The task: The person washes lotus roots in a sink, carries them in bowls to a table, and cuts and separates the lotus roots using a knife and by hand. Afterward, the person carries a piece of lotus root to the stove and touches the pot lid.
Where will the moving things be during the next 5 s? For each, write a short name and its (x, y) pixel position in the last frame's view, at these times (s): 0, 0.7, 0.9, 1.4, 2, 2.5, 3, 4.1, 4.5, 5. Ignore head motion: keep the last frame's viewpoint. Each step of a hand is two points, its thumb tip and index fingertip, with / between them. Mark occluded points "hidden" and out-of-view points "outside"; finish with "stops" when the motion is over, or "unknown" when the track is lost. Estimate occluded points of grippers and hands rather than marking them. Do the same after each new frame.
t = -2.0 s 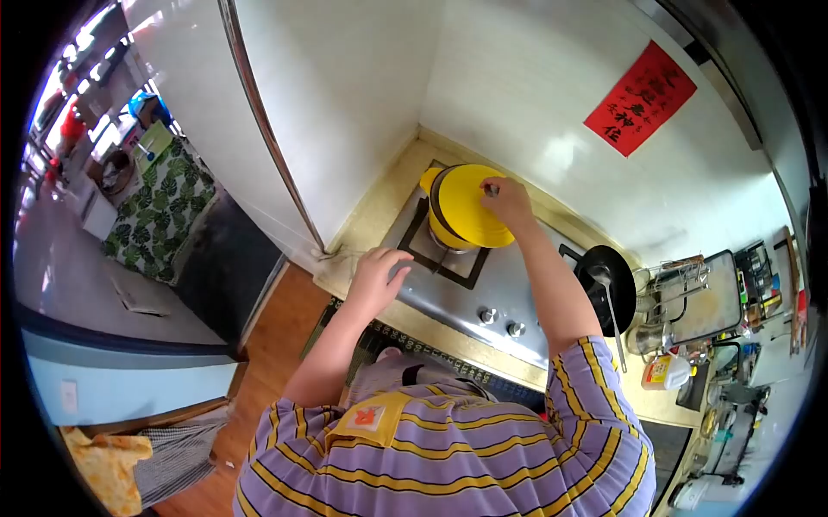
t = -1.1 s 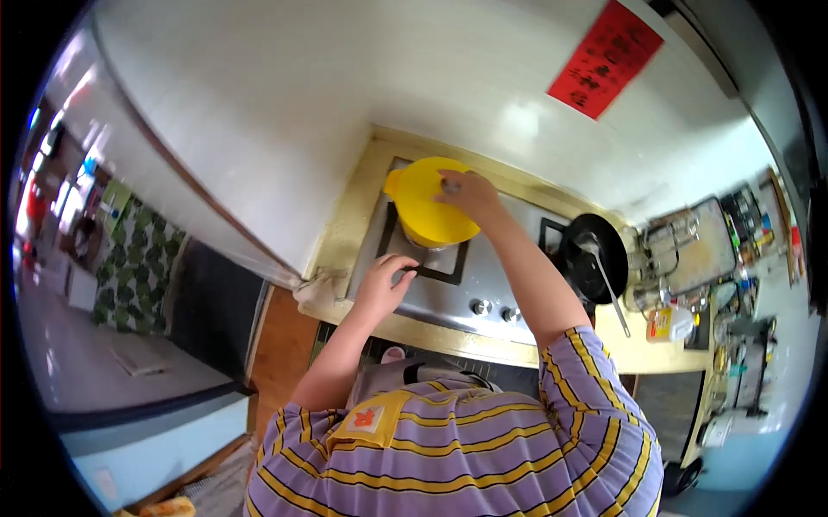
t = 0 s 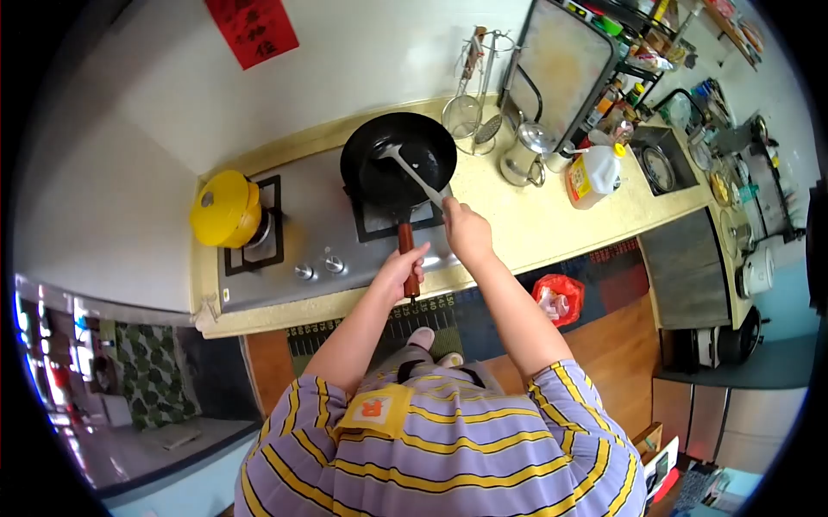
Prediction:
black wok with wooden handle: (399, 162) (445, 192) (521, 227) (684, 255) (701, 181) (695, 162) (681, 147) (683, 158) (679, 153) (677, 151)
metal spatula: (417, 178) (489, 209) (600, 256) (715, 286) (733, 206) (720, 169) (712, 159) (689, 151) stops
left hand: (427, 244)/(415, 254) (394, 322)/(385, 305) (454, 372)/(452, 349) (666, 334)/(661, 322) (706, 219)/(702, 217) (707, 202)/(704, 201) (702, 186)/(699, 186) (702, 203)/(698, 201) stops
right hand: (448, 217)/(449, 206) (529, 271)/(529, 254) (632, 312)/(632, 296) (718, 324)/(721, 315) (741, 233)/(742, 227) (731, 189)/(729, 185) (725, 176)/(723, 172) (704, 167)/(699, 162) stops

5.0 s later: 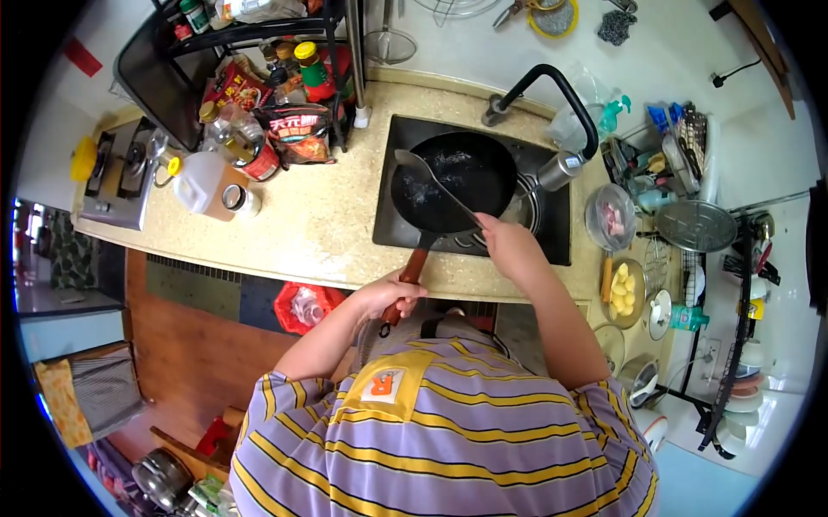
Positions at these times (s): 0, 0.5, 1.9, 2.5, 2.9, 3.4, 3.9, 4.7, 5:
black wok with wooden handle: (454, 182) (448, 184) (434, 173) (395, 173) (391, 173) (398, 177) (416, 159) (441, 170) (486, 187)
metal spatula: (446, 193) (448, 194) (476, 213) (459, 225) (444, 219) (462, 223) (484, 204) (523, 198) (555, 214)
left hand: (426, 293)/(416, 285) (422, 288)/(411, 284) (418, 289)/(414, 262) (393, 289)/(388, 263) (391, 287)/(387, 270) (393, 288)/(390, 273) (372, 276)/(363, 259) (401, 294)/(394, 274) (441, 292)/(436, 266)
right hand: (491, 233)/(482, 215) (497, 226)/(488, 209) (519, 252)/(514, 238) (502, 252)/(495, 241) (490, 248)/(484, 236) (503, 250)/(499, 240) (523, 247)/(522, 233) (560, 237)/(555, 227) (583, 249)/(578, 241)

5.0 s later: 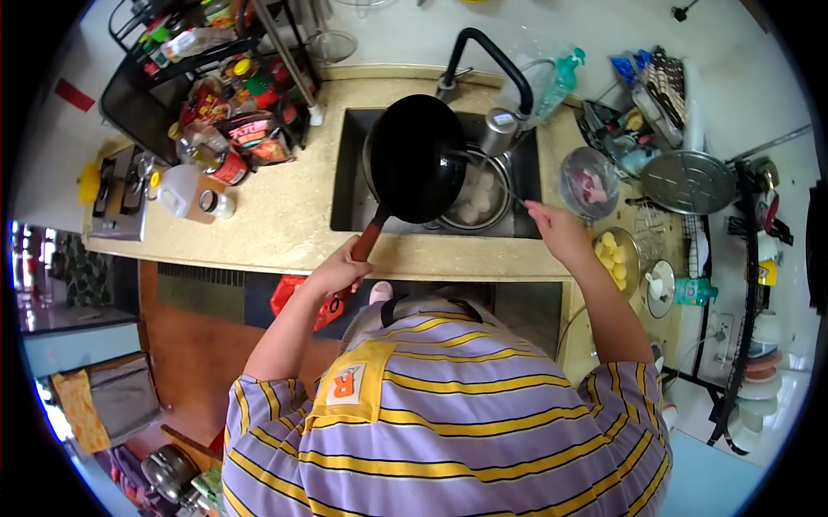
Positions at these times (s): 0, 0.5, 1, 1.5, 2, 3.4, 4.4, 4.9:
black wok with wooden handle: (415, 159) (467, 156) (465, 158) (457, 159) (428, 153) (355, 164) (319, 187) (319, 188)
metal spatula: (497, 178) (538, 188) (536, 175) (512, 201) (447, 174) (413, 121) (399, 147) (400, 137)
left hand: (376, 268)/(374, 244) (428, 257)/(423, 237) (433, 261)/(427, 240) (430, 265)/(424, 244) (406, 268)/(404, 254) (323, 274)/(333, 248) (272, 276)/(271, 270) (274, 268)/(272, 263)
right hand: (533, 213)/(529, 206) (574, 209)/(570, 207) (573, 205)/(570, 205) (558, 220)/(554, 222) (496, 197)/(490, 193) (483, 126)/(468, 116) (456, 110)/(447, 112) (460, 118)/(453, 118)

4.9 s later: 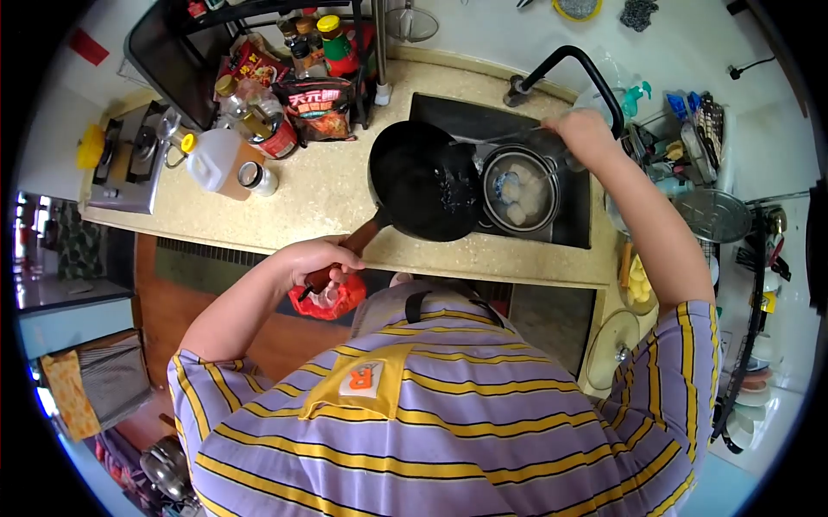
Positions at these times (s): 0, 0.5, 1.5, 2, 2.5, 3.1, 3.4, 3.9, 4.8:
black wok with wooden handle: (426, 181) (423, 167) (458, 165) (265, 296) (139, 322) (92, 187) (112, 152) (125, 137) (132, 135)
metal spatula: (498, 138) (514, 152) (518, 221) (437, 279) (212, 312) (122, 179) (124, 159) stops
left hand: (362, 266)/(358, 259) (377, 258)/(373, 246) (388, 317)/(379, 299) (273, 429)/(251, 424) (186, 420)/(170, 418) (101, 259)/(100, 258) (103, 216)/(105, 217) (101, 200)/(106, 201) (192, 301)/(192, 279)
right hand: (564, 134)/(554, 131) (579, 174)/(568, 167) (567, 263)/(560, 248) (484, 353)/(471, 343) (234, 364)/(215, 358) (126, 220)/(117, 210) (120, 199)/(114, 188) (107, 198)/(110, 182) (212, 339)/(214, 320)

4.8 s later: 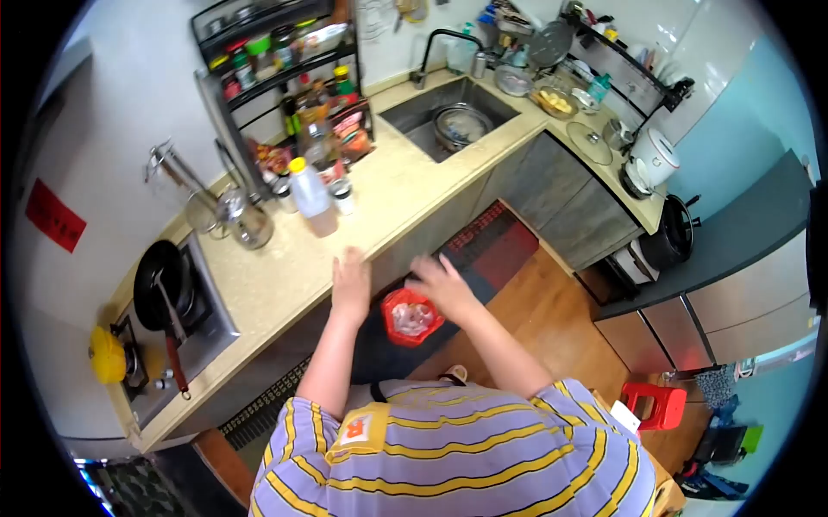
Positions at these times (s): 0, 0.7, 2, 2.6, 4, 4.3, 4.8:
small blue and white bowl: hidden hidden hidden (475, 122) (464, 108) (426, 132) (380, 169)
left hand: (378, 285)/(368, 260) (504, 183)/(495, 169) (457, 115)/(453, 105) (469, 114)/(463, 118) (459, 109)/(456, 100) (423, 138)/(417, 126) (384, 166)/(375, 180)
right hand: (421, 297)/(413, 271) (561, 223)/(554, 215) (473, 117)/(467, 105) (479, 112)/(472, 114) (484, 123)/(475, 118) (472, 129)/(465, 127) (475, 134)/(472, 133)

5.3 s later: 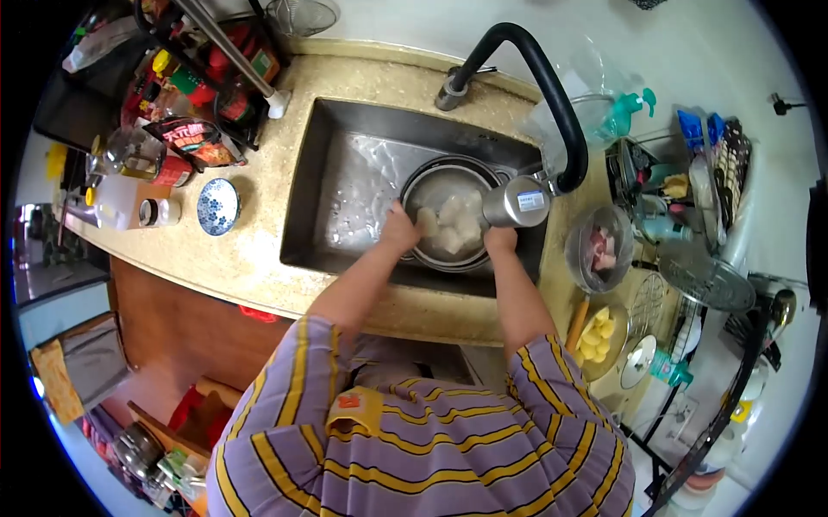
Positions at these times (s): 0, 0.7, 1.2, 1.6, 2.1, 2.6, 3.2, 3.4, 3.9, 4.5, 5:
steel colander of lotus roots: (450, 216) (436, 231) (340, 186) (299, 183) (272, 168) (230, 152) (199, 210) (187, 221) (268, 287) (352, 292) (353, 300)
steel pot with two handles: (453, 212) (453, 212) (450, 211) (437, 206) (405, 238) (403, 187) (370, 228) (379, 266) (351, 299) (360, 290) (364, 271)
left hand: (417, 224)/(394, 196) (393, 236)/(394, 244) (304, 239)/(314, 238) (261, 242)/(274, 233) (232, 225)/(251, 221) (178, 227)/(207, 210) (166, 290)/(194, 260) (162, 301)/(196, 267) (230, 333)/(254, 319) (291, 308)/(288, 291) (293, 307)/(258, 288)
right hand: (488, 227)/(491, 222) (483, 248)/(484, 247) (464, 266)/(463, 266) (434, 267)/(440, 262) (399, 242)/(411, 238) (467, 198)/(441, 193) (432, 213)/(405, 214) (392, 285)/(395, 262) (378, 387)/(371, 384) (390, 385)/(389, 379) (426, 309)/(448, 280)

